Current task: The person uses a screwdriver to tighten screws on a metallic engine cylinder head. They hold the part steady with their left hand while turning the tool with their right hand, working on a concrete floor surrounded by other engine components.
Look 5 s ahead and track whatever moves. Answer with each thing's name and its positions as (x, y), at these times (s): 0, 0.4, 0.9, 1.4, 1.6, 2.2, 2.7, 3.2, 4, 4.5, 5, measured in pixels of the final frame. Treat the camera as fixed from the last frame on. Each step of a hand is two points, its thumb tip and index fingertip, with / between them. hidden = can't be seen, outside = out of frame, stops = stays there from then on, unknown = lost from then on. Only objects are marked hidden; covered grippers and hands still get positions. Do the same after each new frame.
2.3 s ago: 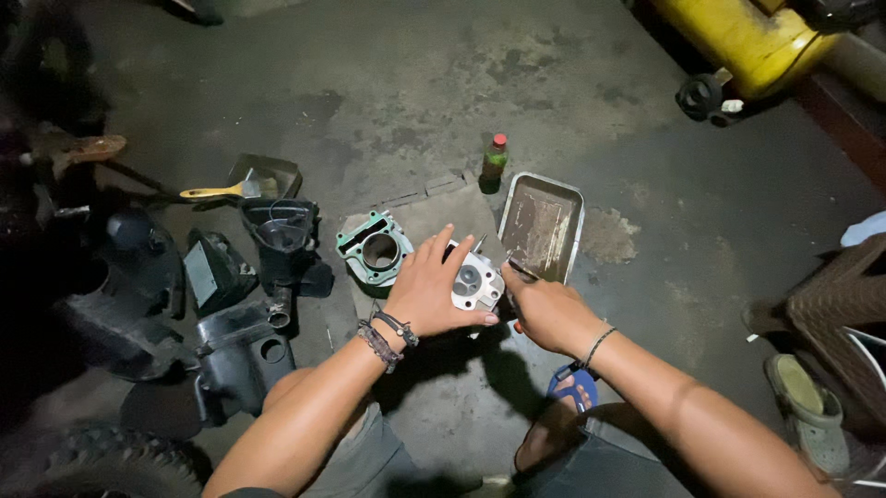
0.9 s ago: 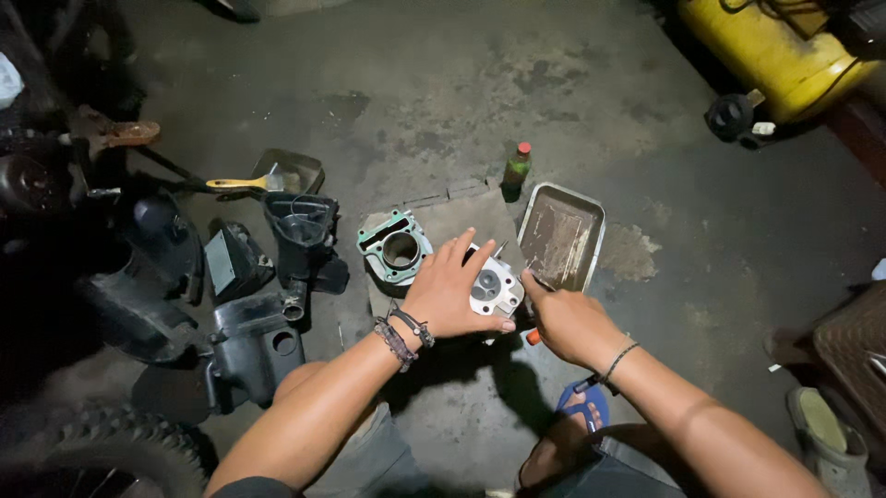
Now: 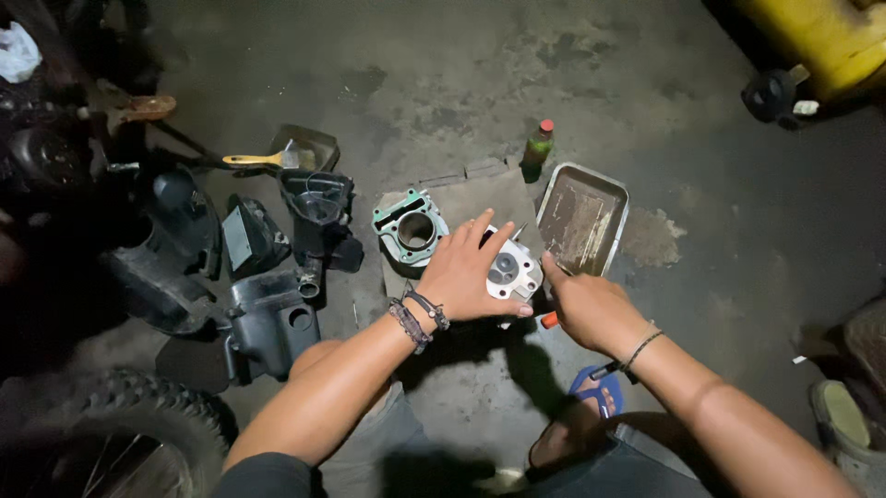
left hand: (527, 314)/(510, 225) (530, 314)/(511, 224) (530, 316)/(512, 225) (528, 316)/(511, 225) (522, 331)/(513, 227) (510, 336)/(528, 239) (533, 320)/(516, 232) (532, 323)/(517, 229) (523, 323)/(515, 229) stops
right hand: (564, 306)/(550, 265) (568, 316)/(554, 270) (566, 312)/(553, 272) (556, 313)/(547, 269) (558, 313)/(550, 264) (572, 292)/(565, 268) (577, 300)/(559, 270) (565, 303)/(548, 262) (583, 277)/(554, 264) stops

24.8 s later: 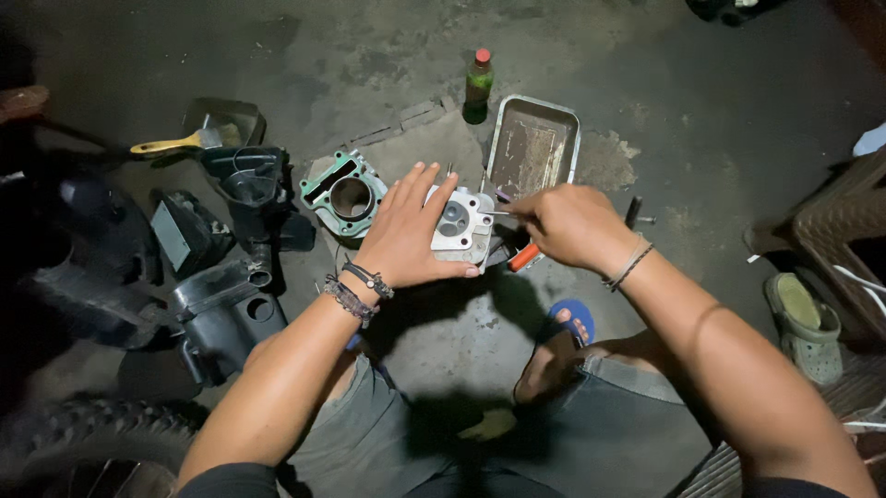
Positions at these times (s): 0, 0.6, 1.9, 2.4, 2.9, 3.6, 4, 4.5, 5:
thin metal screwdriver: (512, 214) (514, 235) (512, 228) (514, 233) (512, 230) stops
right hand: (529, 226)/(516, 223) (532, 243)/(514, 243) (538, 237)/(535, 243) (531, 242)/(524, 245) (532, 237)/(521, 241) (529, 240)/(525, 248) (530, 238)/(522, 243) (534, 235)/(519, 239) (532, 240)/(527, 245)

